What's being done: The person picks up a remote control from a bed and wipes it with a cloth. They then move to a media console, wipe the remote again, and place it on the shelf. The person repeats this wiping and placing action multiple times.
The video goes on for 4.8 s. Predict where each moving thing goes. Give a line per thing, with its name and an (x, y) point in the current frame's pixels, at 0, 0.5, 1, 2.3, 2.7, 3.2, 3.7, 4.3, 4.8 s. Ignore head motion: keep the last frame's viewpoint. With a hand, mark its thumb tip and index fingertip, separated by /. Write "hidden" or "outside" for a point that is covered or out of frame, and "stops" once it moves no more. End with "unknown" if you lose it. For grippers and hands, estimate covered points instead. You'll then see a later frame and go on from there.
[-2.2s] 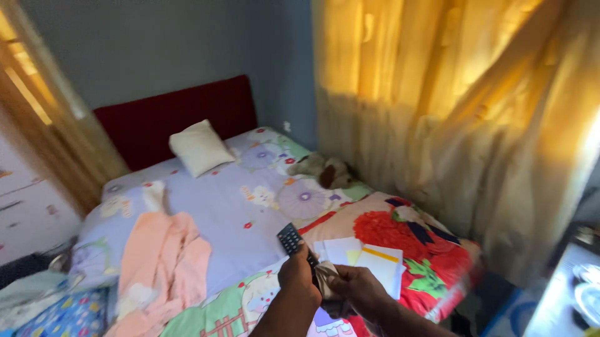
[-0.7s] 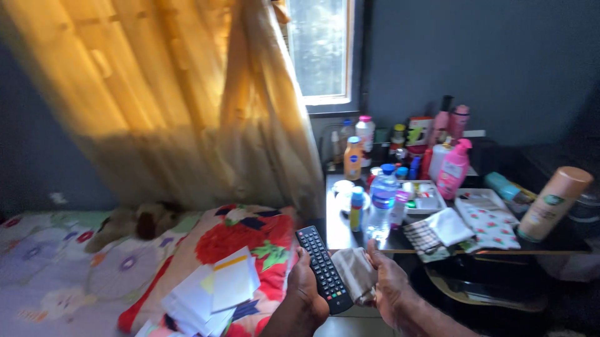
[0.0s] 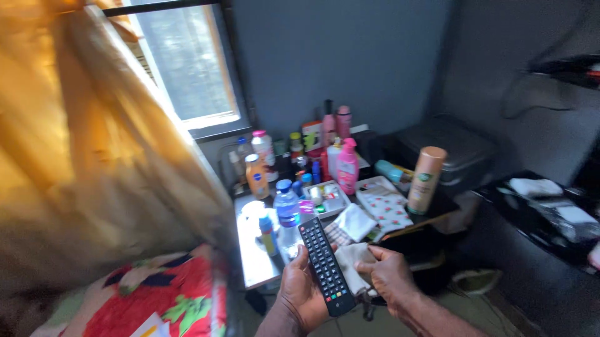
long black TV remote with coloured buttons: (326, 266) (357, 270) (415, 286) outside outside outside outside outside outside
folded beige cloth: (356, 267) (381, 277) (435, 289) outside outside outside outside outside outside
left hand: (302, 241)/(338, 247) (341, 241)/(364, 256) (394, 253)/(420, 271) (562, 194)/outside (592, 160)/outside (599, 132)/outside outside outside outside
right hand: (355, 265)/(349, 254) (387, 271)/(395, 255) (433, 325)/(442, 300) outside outside outside outside outside outside

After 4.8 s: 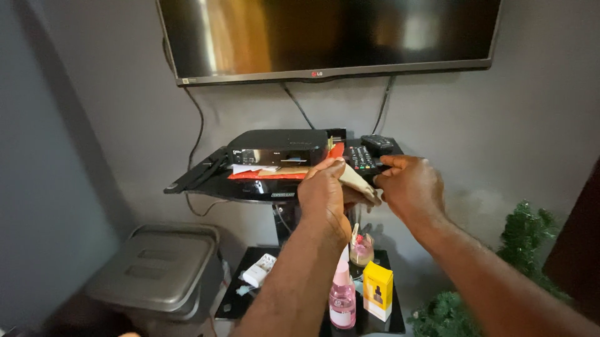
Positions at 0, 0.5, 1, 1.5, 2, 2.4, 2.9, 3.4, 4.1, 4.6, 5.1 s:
long black TV remote with coloured buttons: (361, 160) (326, 154) (326, 154) (326, 154) (326, 154) (326, 154) (326, 154) (326, 154) (326, 154) (326, 154) hidden
folded beige cloth: (356, 183) (350, 186) (348, 182) (348, 177) (347, 171) (345, 172) (352, 169) (356, 221) (324, 292) (318, 325) outside
smaller black remote: (378, 143) (378, 143) (378, 143) (360, 152) (358, 144) (360, 151) (350, 152) (339, 152) (339, 152) (339, 152) hidden
left hand: (339, 162)/(339, 156) (330, 156)/(339, 162) (327, 146)/(338, 158) (332, 146)/(337, 151) (332, 139)/(339, 146) (315, 137)/(330, 147) (299, 147)/(329, 152) (269, 198)/(329, 190) (238, 273)/(299, 267) (224, 327)/(286, 301) outside
right hand: (375, 180)/(381, 160) (376, 182)/(377, 167) (376, 185)/(370, 173) (375, 171)/(373, 158) (367, 169)/(361, 149) (372, 164)/(371, 148) (384, 155)/(390, 142) (401, 196)/(368, 195) (379, 265)/(336, 271) (365, 279)/(323, 295) (300, 315)/outside

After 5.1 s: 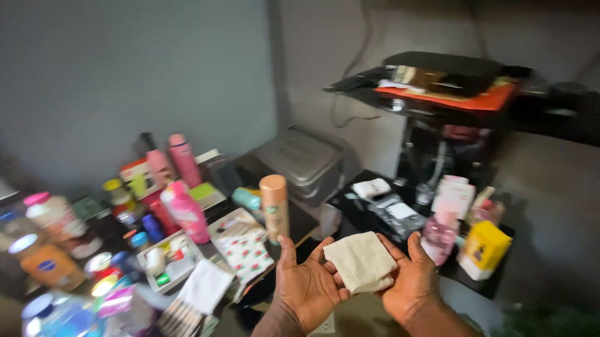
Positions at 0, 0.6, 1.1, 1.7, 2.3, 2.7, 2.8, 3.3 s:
folded beige cloth: (360, 262) (236, 290) outside outside outside hidden hidden hidden
left hand: (278, 236)/(333, 239) (130, 292)/(209, 269) outside outside unknown
right hand: (417, 234)/(373, 235) (284, 243)/(250, 255) (187, 288)/(150, 318) outside outside unknown

